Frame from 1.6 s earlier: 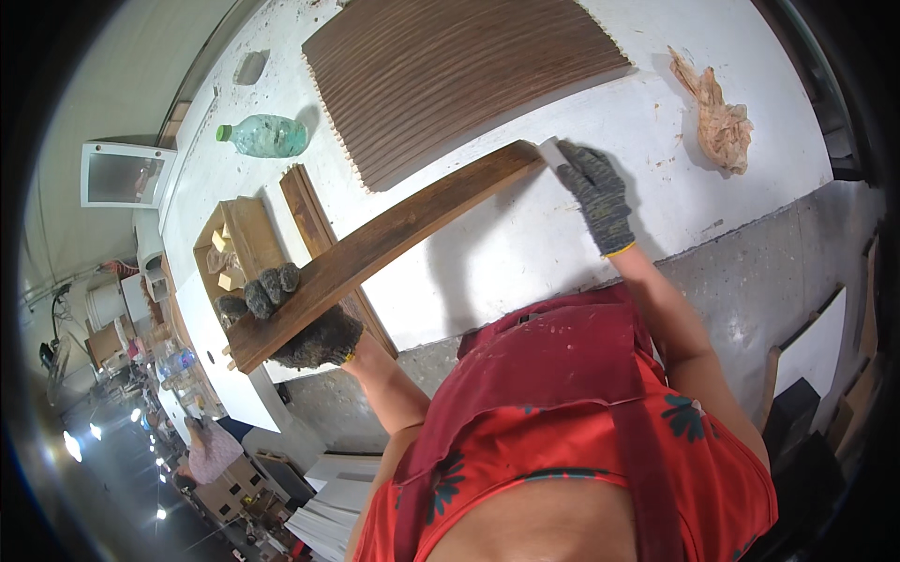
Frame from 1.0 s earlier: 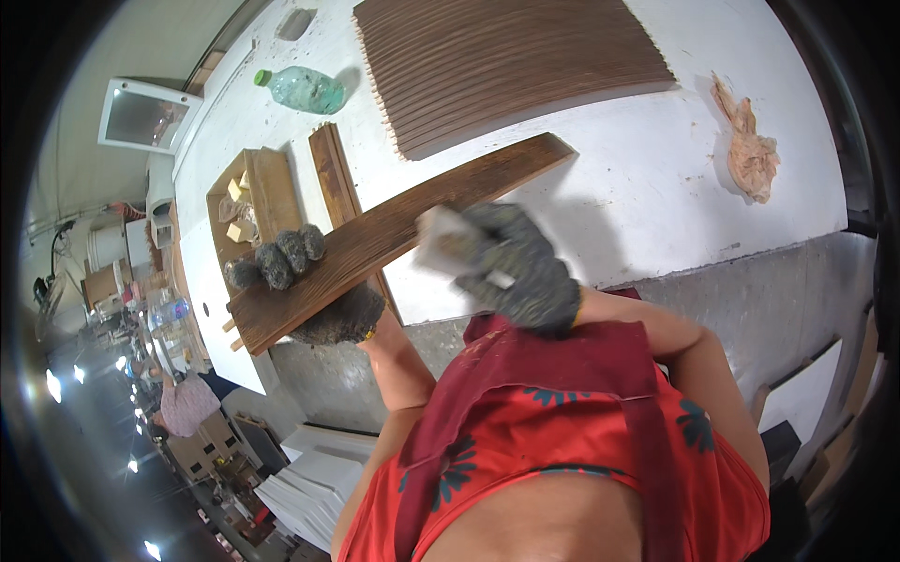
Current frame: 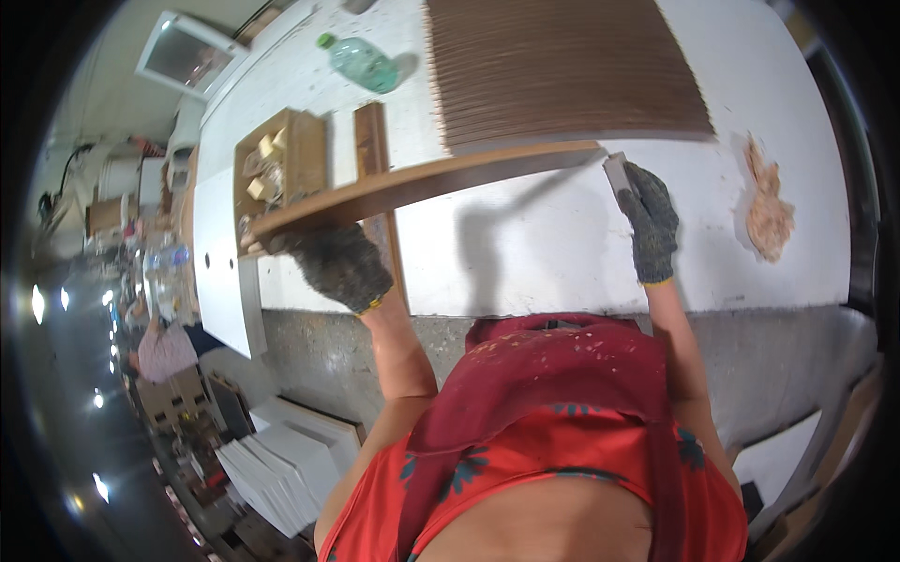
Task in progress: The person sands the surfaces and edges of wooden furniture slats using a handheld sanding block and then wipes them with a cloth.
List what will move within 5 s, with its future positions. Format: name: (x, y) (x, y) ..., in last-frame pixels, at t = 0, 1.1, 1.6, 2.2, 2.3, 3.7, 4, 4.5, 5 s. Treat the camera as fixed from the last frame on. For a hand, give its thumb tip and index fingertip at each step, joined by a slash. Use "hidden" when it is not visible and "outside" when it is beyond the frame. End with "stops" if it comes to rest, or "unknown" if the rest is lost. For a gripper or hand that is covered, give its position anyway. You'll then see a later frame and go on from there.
dark wooden slat with dowels: (422, 181) (451, 191) (442, 207) (442, 157) (453, 145) (543, 153) (536, 150) (526, 145) (497, 141)
sanding block: (617, 176) (554, 147) (606, 155) (609, 165) (614, 169) (598, 269) (653, 263) (627, 258) (555, 245)
left hand: (312, 231)/(291, 213) (337, 253)/(320, 241) (307, 270)/(315, 270) (456, 159)/(428, 127) (485, 148)/(468, 128) (517, 116)/(548, 116) (509, 116)/(544, 115) (490, 116)/(524, 113) (494, 120)/(508, 119)
right hand: (618, 197)/(628, 170) (556, 176)/(551, 146) (609, 177)/(606, 153) (632, 170)/(610, 159) (638, 174)/(614, 161) (607, 301)/(590, 281) (658, 291)/(649, 269) (620, 297)/(636, 260) (553, 289)/(542, 260)

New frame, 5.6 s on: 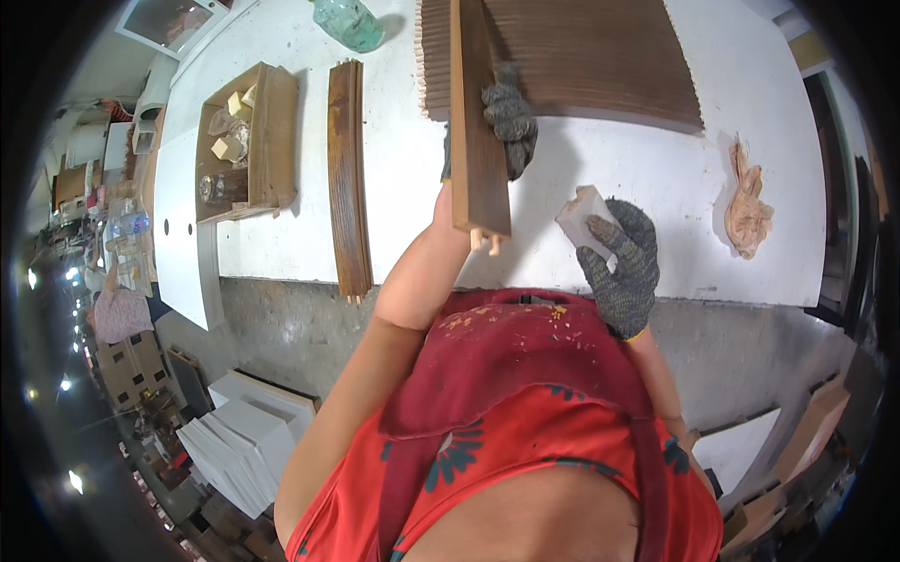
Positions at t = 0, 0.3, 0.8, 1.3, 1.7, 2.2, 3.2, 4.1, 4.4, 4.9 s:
dark wooden slat with dowels: (475, 105) (458, 122) (323, 175) (336, 164) stops
sanding block: (588, 221) (607, 227) (595, 221) (584, 219) (601, 211) stops
crumpled peach cloth: (747, 211) (747, 211) (747, 211) (747, 211) (747, 211) (716, 127) (327, 206) (338, 118) (348, 222) (354, 63)
left hand: (475, 80)/(502, 73) (440, 147)/(462, 149) (331, 219)/(328, 205) (365, 215)/(321, 196) (368, 219)/(319, 195) (376, 237)/(322, 212) (376, 243)/(333, 220) (375, 242)/(330, 215) (375, 234)/(341, 211) (366, 234)/(328, 213)
right hand: (585, 252)/(596, 223) (606, 250)/(617, 224) (600, 241)/(607, 216) (613, 204)/(589, 211) (730, 187)/(754, 173) (723, 150)/(727, 135) (364, 193)/(347, 190) (377, 143)/(363, 132) (399, 227)/(379, 224) (364, 66)/(373, 59)

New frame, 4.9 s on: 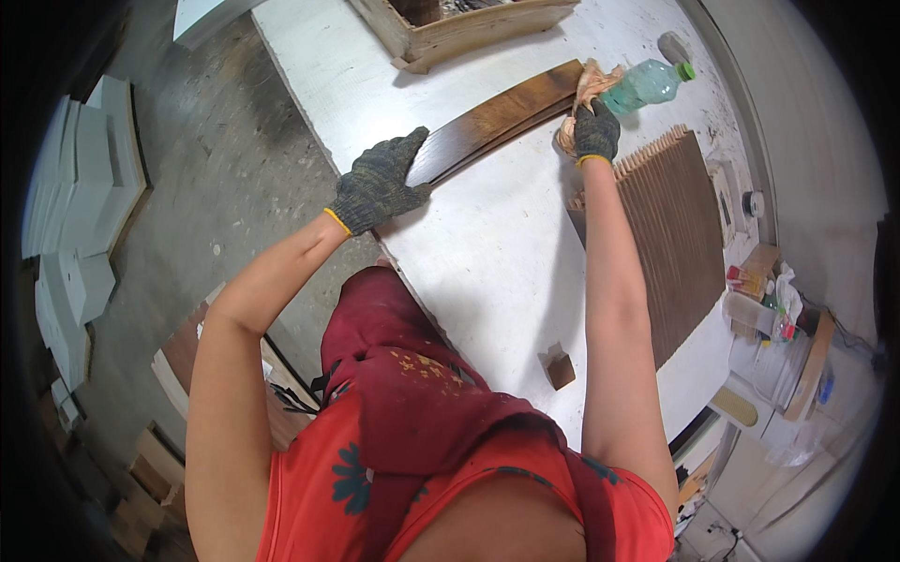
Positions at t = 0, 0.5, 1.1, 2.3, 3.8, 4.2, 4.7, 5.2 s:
dark wooden slat with dowels: (578, 229) (578, 229) (578, 229) (578, 229) (652, 343) (645, 303) (643, 233) (650, 150)
sanding block: (560, 371) (560, 371) (560, 371) (560, 371) (560, 371) (554, 358) (627, 338) (860, 385)
crumpled peach cloth: (588, 96) (482, 123) (580, 75) (592, 372) (611, 431) stops
left hand: (419, 188)/(418, 130) (412, 188)/(412, 131) (414, 190)/(416, 132) (393, 168)/(394, 120) (648, 369)/(670, 354) (705, 374)/(755, 310) (706, 284)/(729, 221) (761, 192)/(765, 119)
right hand: (578, 98)/(583, 101) (498, 156)/(494, 144) (569, 113)/(574, 104) (574, 386)/(584, 377) (600, 396)/(622, 384) (535, 367)/(572, 351) (602, 353)/(636, 317) (817, 375)/(870, 347)

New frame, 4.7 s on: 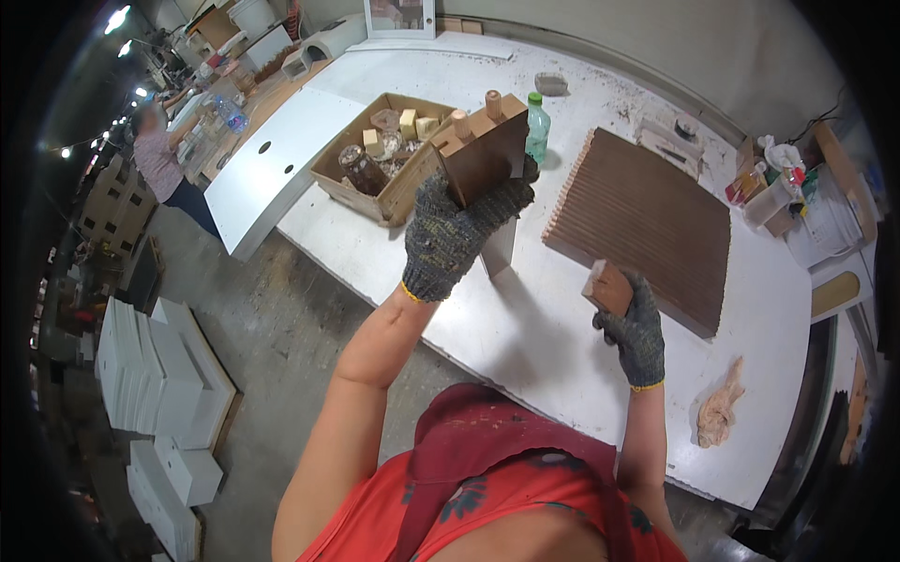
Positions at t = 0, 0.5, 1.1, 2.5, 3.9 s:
dark wooden slat with dowels: (495, 204) (475, 170) (491, 154) (520, 176) (522, 163)
sanding block: (607, 288) (576, 83) (528, 57) (588, 112) (574, 87)
left hand: (523, 190)/(513, 155) (484, 131)/(478, 101) (513, 149)/(501, 112) (533, 164)/(518, 107) (533, 162)/(516, 102)
right hand: (604, 316)/(618, 275) (593, 130)/(634, 56) (538, 96)/(542, 39) (575, 154)/(621, 100) (578, 123)/(596, 71)

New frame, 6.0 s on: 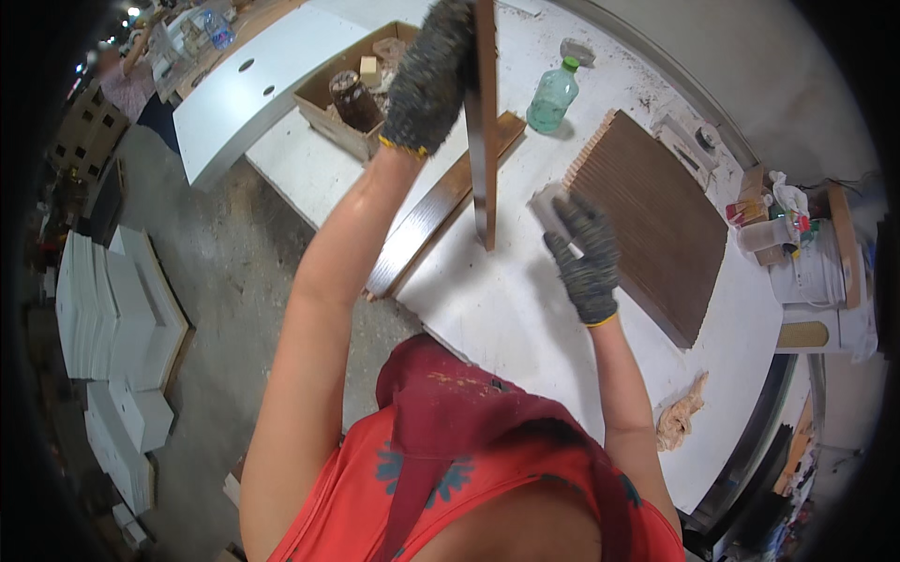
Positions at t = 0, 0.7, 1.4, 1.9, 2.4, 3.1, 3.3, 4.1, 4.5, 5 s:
dark wooden slat with dowels: (482, 98) (559, 102) (530, 82) (566, 217) (577, 240) (604, 261) (572, 252) (538, 256) (556, 252) (559, 266)
sanding block: (555, 215) (641, 42) (508, 265) (598, 312) (535, 341) (714, 235) (683, 260) (585, 224) (643, 242) (633, 309)
left hand: (461, 24)/(483, 20) (567, 53)/(568, 40) (531, 49)/(529, 36) (539, 239)/(556, 226) (559, 248)/(577, 234) (542, 283)/(546, 280) (557, 255)/(570, 260) (556, 248)/(584, 257) (547, 240)/(573, 256) (565, 244)/(591, 243)
right hand: (549, 238)/(558, 204) (616, 79)/(643, 36) (511, 280)/(511, 253) (585, 336)/(608, 305) (535, 362)/(536, 339) (709, 242)/(723, 230) (675, 272)/(691, 256) (583, 245)/(588, 217) (636, 253)/(653, 238) (625, 333)/(645, 307)

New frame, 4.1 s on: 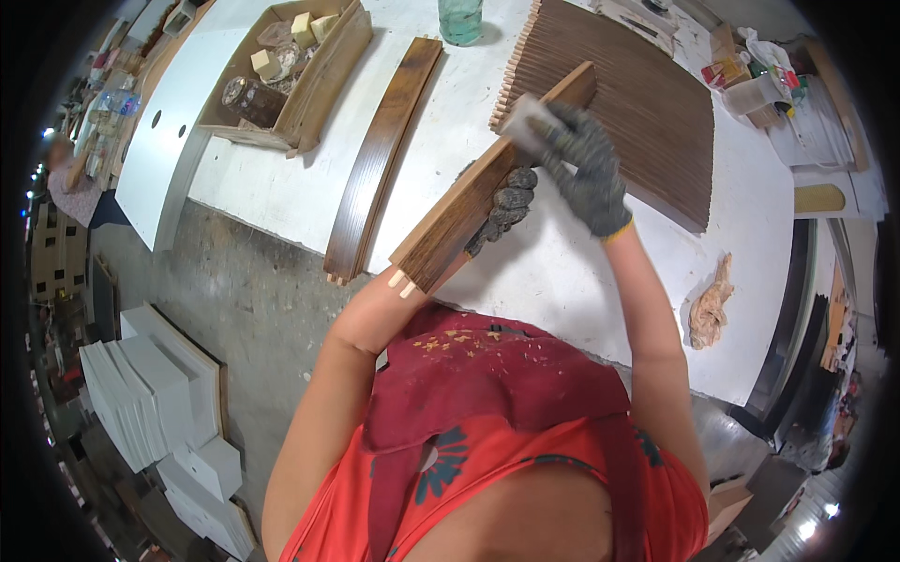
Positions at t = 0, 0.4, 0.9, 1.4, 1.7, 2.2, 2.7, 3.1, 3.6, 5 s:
dark wooden slat with dowels: (489, 180) (511, 168) (517, 184) (545, 186) (542, 200) (539, 194) (526, 197) (541, 183) (537, 197) (534, 202)
sanding block: (532, 126) (614, 126) (621, 209) (495, 283) (536, 313) (519, 302) (583, 297) (506, 278) (552, 314) (491, 301)
left hand: (506, 164)/(545, 163) (495, 159)/(533, 166) (512, 158)/(547, 145) (524, 169)/(550, 165) (517, 157)/(555, 155) (517, 152)/(555, 156) (504, 155)/(542, 146) (512, 160)/(539, 153) (515, 158)/(548, 148) (530, 165)/(555, 171)
right hand: (538, 150)/(532, 117) (610, 141)/(624, 119) (618, 240)/(635, 203) (511, 331)/(481, 309) (556, 349)/(527, 331) (534, 343)/(516, 319) (589, 343)/(582, 301) (525, 322)/(503, 298) (569, 349)/(550, 327) (513, 340)/(487, 322)

